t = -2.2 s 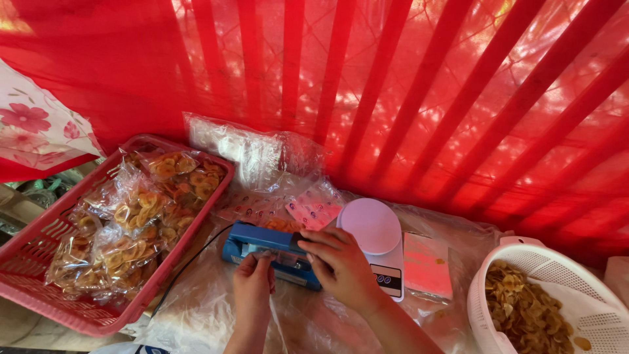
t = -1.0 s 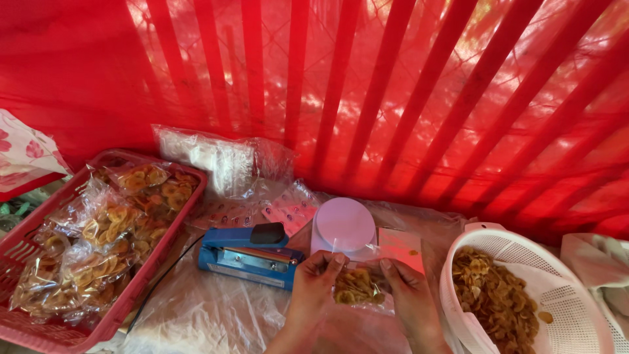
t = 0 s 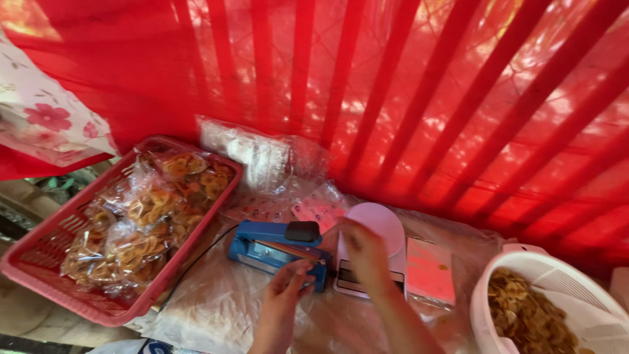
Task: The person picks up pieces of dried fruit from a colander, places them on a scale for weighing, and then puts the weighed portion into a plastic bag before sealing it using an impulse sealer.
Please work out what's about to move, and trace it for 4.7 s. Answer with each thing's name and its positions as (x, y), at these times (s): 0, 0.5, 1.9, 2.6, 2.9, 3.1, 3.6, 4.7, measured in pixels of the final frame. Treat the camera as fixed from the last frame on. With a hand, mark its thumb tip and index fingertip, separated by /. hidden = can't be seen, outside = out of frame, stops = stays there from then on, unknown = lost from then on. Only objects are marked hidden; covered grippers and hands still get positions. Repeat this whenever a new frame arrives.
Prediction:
small clear bag of dried fruit: (325, 269) (262, 246) (277, 227) (285, 231) (284, 231) (285, 231) (287, 231) (378, 275)
left hand: (300, 270)/(307, 263) (268, 264)/(269, 249) (277, 262)/(268, 250) (275, 262)/(264, 253) (271, 266)/(253, 261) (283, 264)/(273, 254) (286, 265)/(275, 253) (389, 269)/(385, 252)
right hand: (343, 232)/(340, 221) (288, 272)/(275, 257) (311, 256)/(302, 239) (316, 261)/(308, 247) (316, 260)/(310, 249) (317, 261)/(310, 249) (318, 261)/(312, 249) (379, 284)/(373, 265)

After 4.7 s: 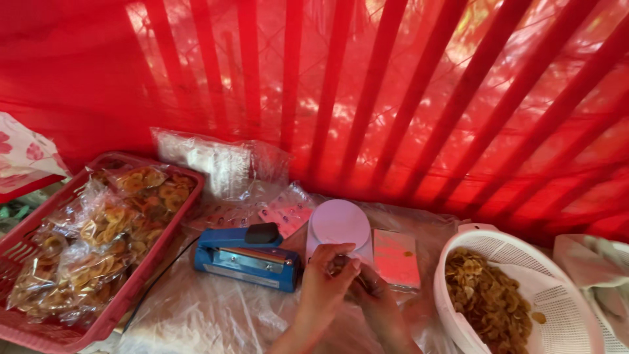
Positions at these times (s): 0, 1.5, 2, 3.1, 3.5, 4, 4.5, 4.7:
small clear bag of dried fruit: (342, 267) (104, 198) (130, 227) stops
small clear plastic bag: (396, 259) (396, 259) (396, 259) (400, 261) (434, 269) (399, 289) (401, 299) (399, 294)
left hand: (354, 261)/(349, 245) (123, 192)/(62, 182) (340, 286)/(341, 260) (400, 263)/(396, 263) (386, 265)/(416, 268) (392, 273)/(387, 279) (397, 303)/(390, 300) (387, 274)/(383, 279)
right hand: (348, 277)/(342, 260) (382, 291)/(369, 279) (408, 306)/(401, 292) (399, 294)/(397, 284) (472, 263)/(463, 253) (445, 279)/(462, 262) (403, 289)/(408, 283) (418, 297)/(421, 285)

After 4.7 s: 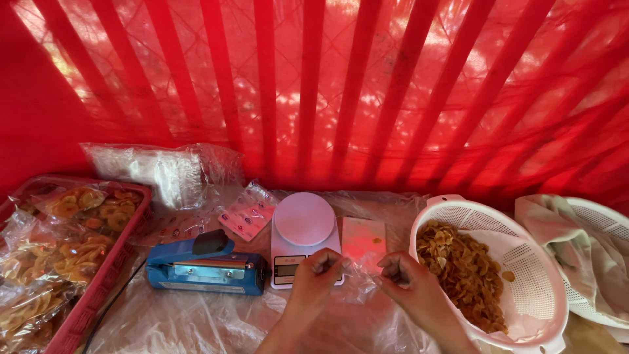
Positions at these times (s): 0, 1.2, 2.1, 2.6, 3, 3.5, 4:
small clear plastic bag: (361, 279) (356, 259) (416, 291) (426, 318) (427, 318) (422, 322) (389, 292)
left hand: (349, 260)/(347, 266) (342, 260)/(357, 257) (418, 294)/(425, 267) (414, 322)/(442, 311) (414, 323)/(440, 311) (427, 322)/(439, 313) (394, 296)/(392, 284)
right hand: (382, 278)/(384, 266) (471, 263)/(466, 242) (437, 287)/(420, 269) (468, 283)/(454, 266) (478, 294)/(457, 278) (449, 312)/(437, 290) (456, 257)/(455, 247)

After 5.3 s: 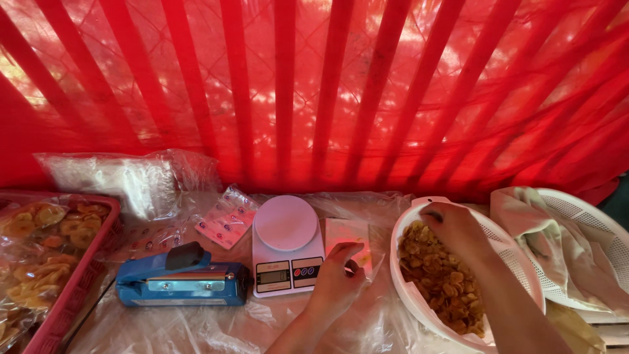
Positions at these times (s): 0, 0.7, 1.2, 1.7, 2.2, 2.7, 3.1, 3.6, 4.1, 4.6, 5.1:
small clear plastic bag: (365, 271) (368, 269) (355, 258) (356, 261) (356, 265) (356, 263) (353, 262) (370, 263) stops
left hand: (359, 272)/(364, 246) (361, 263)/(363, 244) (353, 259)/(353, 236) (352, 259)/(353, 236) (350, 262)/(352, 238) (350, 261)/(353, 237) (347, 262)/(350, 238) (366, 268)/(369, 241) (362, 264)/(367, 236) (364, 265)/(367, 238) (370, 267)/(374, 239)
right hand: (422, 219)/(422, 213) (389, 252)/(383, 249) (423, 229)/(422, 223) (441, 260)/(431, 251) (437, 253)/(433, 237) (451, 252)/(442, 240) (458, 252)/(455, 248) (445, 241)/(441, 239) (407, 246)/(396, 234) (453, 260)/(455, 254) (395, 246)/(386, 232)

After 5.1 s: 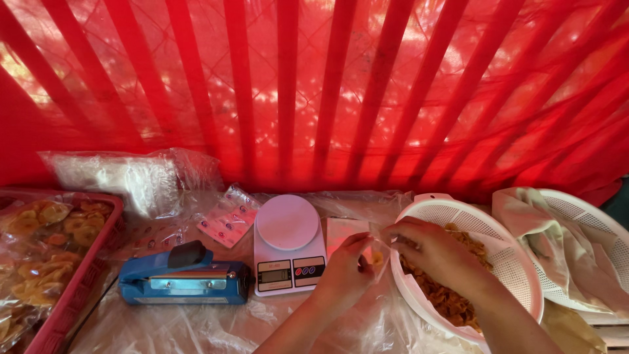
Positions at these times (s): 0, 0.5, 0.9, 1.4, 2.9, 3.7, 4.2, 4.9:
left hand: (371, 267)/(375, 239) (369, 271)/(366, 240) (371, 269)/(372, 242) (384, 267)/(380, 242) (385, 268)/(378, 244) (369, 268)/(368, 241) (364, 268)/(364, 240) (373, 272)/(372, 241)
right hand: (396, 246)/(387, 232) (435, 268)/(424, 255) (448, 258)/(438, 253) (416, 247)/(406, 242) (396, 256)/(388, 246) (476, 262)/(468, 251) (468, 250)/(456, 239) (444, 258)/(444, 252)

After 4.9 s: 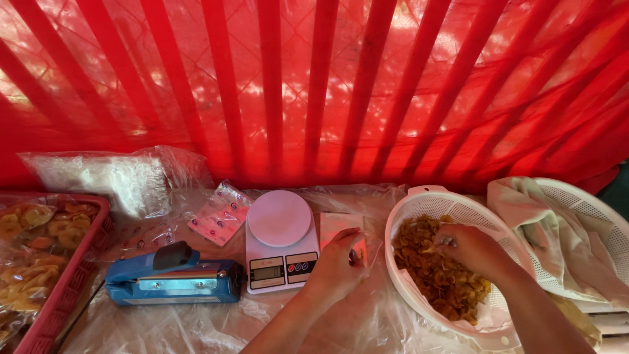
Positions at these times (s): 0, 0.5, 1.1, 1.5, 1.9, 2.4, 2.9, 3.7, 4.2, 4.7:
dried fruit slice: hidden hidden hidden hidden (425, 241) (363, 258) hidden hidden hidden hidden
right hand: (437, 250)/(437, 245) (410, 245)/(403, 237) (452, 262)/(441, 253) (433, 263)/(422, 254) (428, 237)/(423, 231) (406, 226)/(403, 217) (426, 246)/(424, 241) (427, 253)/(413, 246) (442, 248)/(437, 245) (421, 244)/(413, 231)

